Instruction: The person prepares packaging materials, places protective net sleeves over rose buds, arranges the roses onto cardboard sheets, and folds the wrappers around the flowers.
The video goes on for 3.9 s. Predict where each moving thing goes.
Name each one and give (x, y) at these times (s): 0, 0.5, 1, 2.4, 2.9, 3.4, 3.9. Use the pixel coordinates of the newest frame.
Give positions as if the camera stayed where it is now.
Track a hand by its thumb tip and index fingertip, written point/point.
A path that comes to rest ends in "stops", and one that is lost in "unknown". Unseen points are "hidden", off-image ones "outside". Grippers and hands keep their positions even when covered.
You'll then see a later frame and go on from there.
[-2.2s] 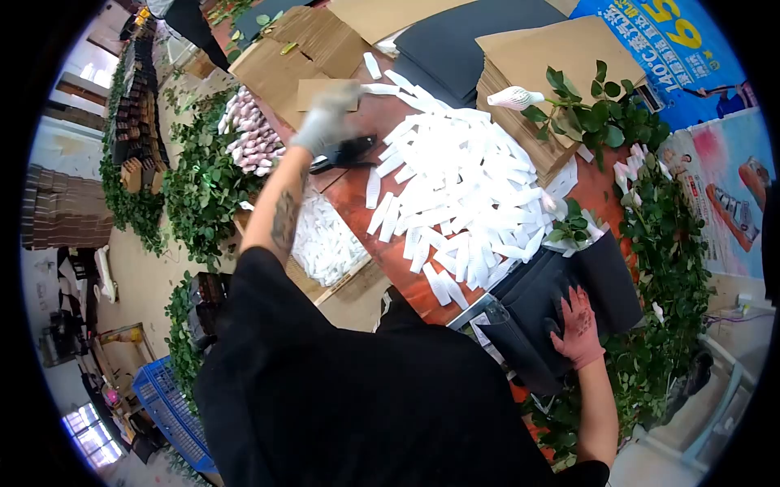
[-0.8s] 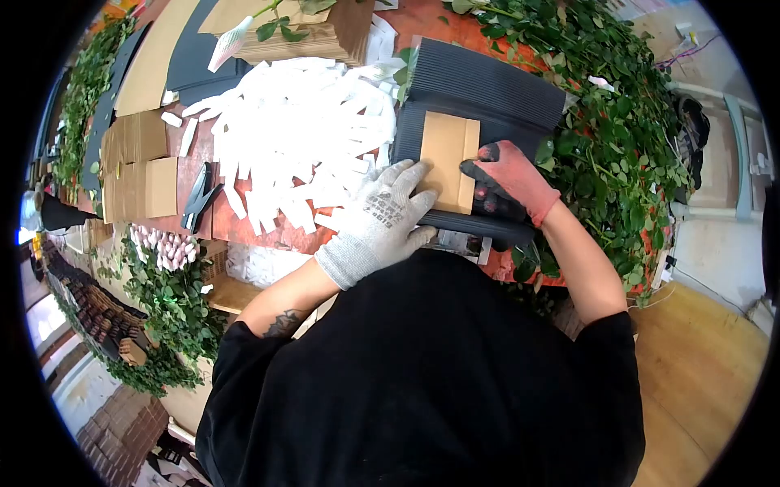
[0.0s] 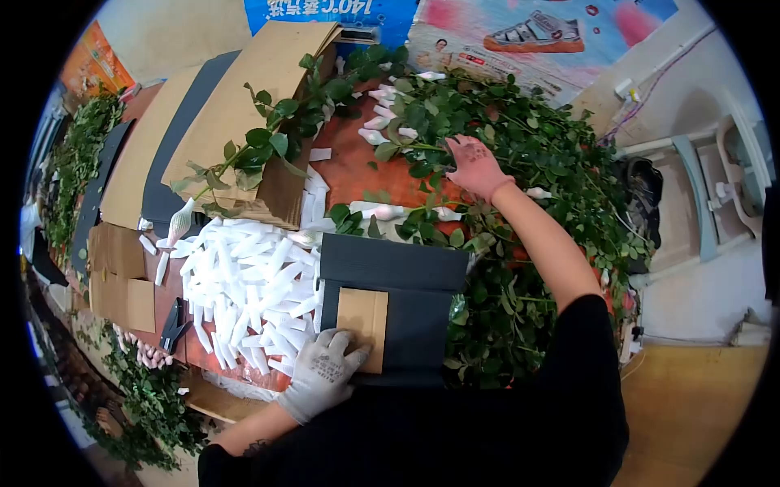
long-stemmed rose with net sleeve: (278, 131) (278, 131) (278, 131) (278, 131) (309, 59) (332, 135) (306, 146)
long-stemmed rose with net sleeve: (457, 151) (470, 150) (644, 85) (442, 192) stops
left hand: (351, 376)/(367, 346) (352, 378)/(370, 348) (353, 379)/(368, 349) (363, 371)/(374, 340) (360, 376)/(374, 346) (262, 265)/(264, 225) (141, 162)/(140, 132)
right hand: (446, 172)/(447, 141) (467, 145)/(464, 145) (658, 65)/(665, 48) (467, 98)/(466, 89) (492, 132)/(503, 103) (492, 214)/(491, 184) (512, 188)/(515, 165)

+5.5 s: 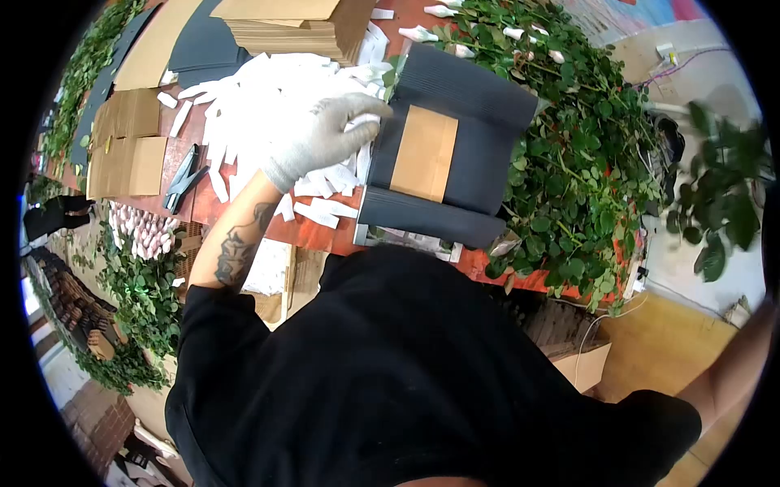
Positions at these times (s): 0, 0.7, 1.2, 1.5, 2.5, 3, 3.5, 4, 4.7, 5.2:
long-stemmed rose with net sleeve: hidden (542, 209) (541, 206) (541, 213) (537, 223) (534, 217) (521, 213) (504, 204) (512, 216) (522, 223)
long-stemmed rose with net sleeve: hidden hidden hidden hidden (666, 25) (617, 68) (597, 25) (557, 11) (557, 11) hidden
long-stemmed rose with net sleeve: hidden hidden hidden hidden hidden hidden (582, 62) (577, 57) (655, 19) hidden

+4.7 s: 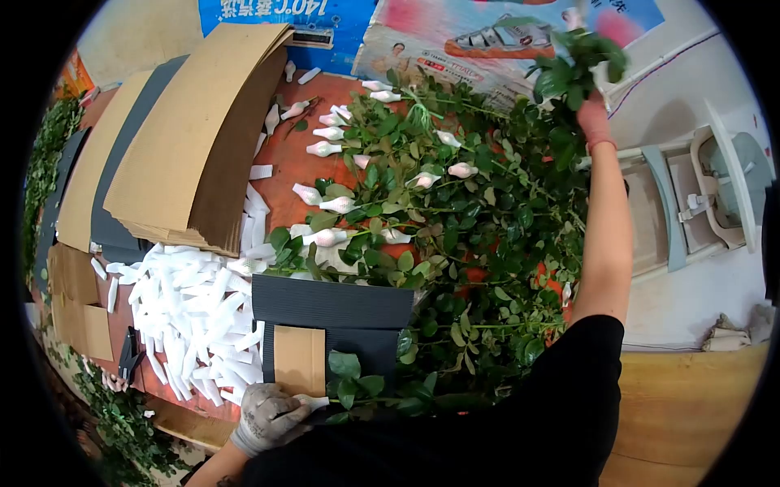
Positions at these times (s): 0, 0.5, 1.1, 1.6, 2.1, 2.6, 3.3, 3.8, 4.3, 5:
long-stemmed rose with net sleeve: (579, 79) (700, 146) (732, 188) (705, 230) (714, 262) (734, 282) (491, 90) (474, 111) stops
leafy rose stem: hidden (586, 105) (604, 76) (620, 108) (641, 126) (532, 51) hidden hidden hidden hidden
left hand: (306, 426)/(308, 410) (306, 429)/(307, 419) (446, 215)/(430, 88) (513, 115)/(504, 76) (441, 66)/(462, 48) (482, 35)/(488, 25) (325, 127)/(321, 127) (340, 156)/(344, 130) (348, 146)/(340, 139) (350, 128)/(354, 130)
right hand: (572, 90)/(581, 78) (723, 163)/(726, 168) unknown

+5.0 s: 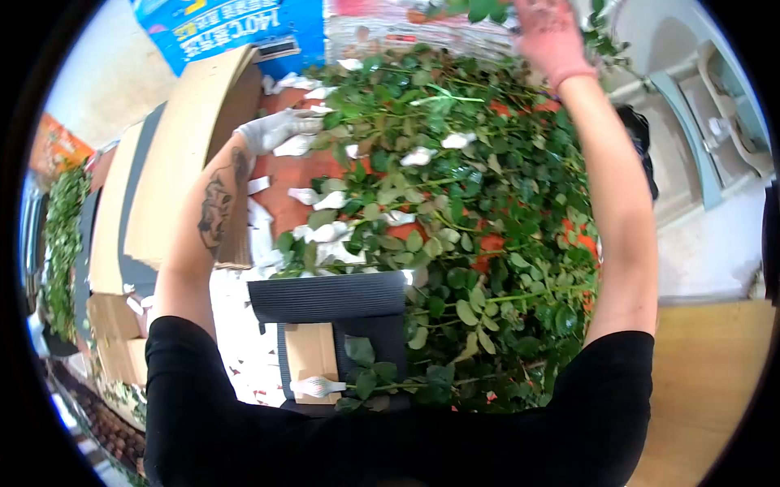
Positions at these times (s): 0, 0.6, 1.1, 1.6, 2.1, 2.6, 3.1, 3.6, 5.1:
long-stemmed rose with net sleeve: (530, 15) (428, 44) (692, 33) outside hidden hidden hidden hidden hidden
long-stemmed rose with net sleeve: hidden (537, 212) (537, 212) (537, 212) (532, 206) (634, 106) (582, 74) (731, 191) (427, 354)
leafy rose stem: hidden hidden hidden (402, 150) (414, 137) (438, 97) (434, 131) hidden hidden
left hand: (318, 124)/(327, 124) (293, 22)/(336, 39) (303, 101)/(324, 95) (307, 189)/(315, 173) (345, 175)/(353, 125) (378, 95)/(370, 89) (323, 200)/(330, 179) (320, 169)/(328, 157) (312, 427)/(312, 409)
right hand: (516, 29)/outside (426, 53)/(429, 36) unknown

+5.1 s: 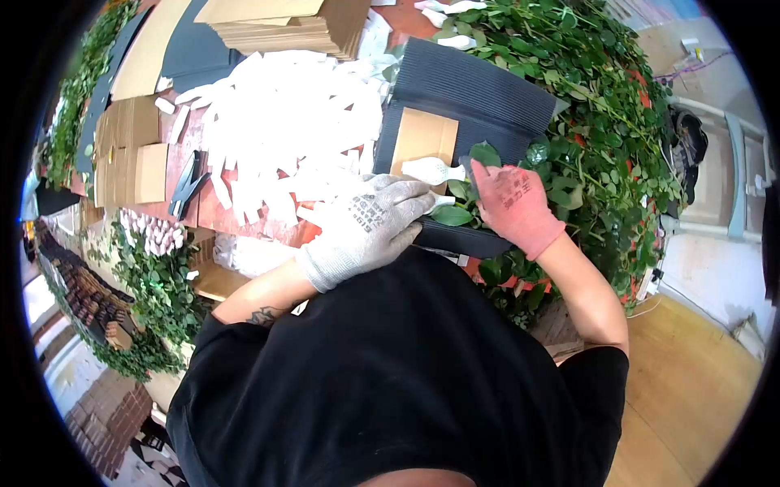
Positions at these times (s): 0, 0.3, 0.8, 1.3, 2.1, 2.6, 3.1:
long-stemmed rose with net sleeve: (542, 189) (535, 201) stops
pink rose with net sleeve: hidden hidden (556, 22) outside hidden outside hidden
left hand: (417, 229)/(432, 200) (422, 223)/(439, 195) (430, 218)/(438, 188) (433, 215)/(440, 188) unknown
right hand: (490, 188)/(474, 161) (481, 196)/(456, 176) (530, 24)/outside outside unknown

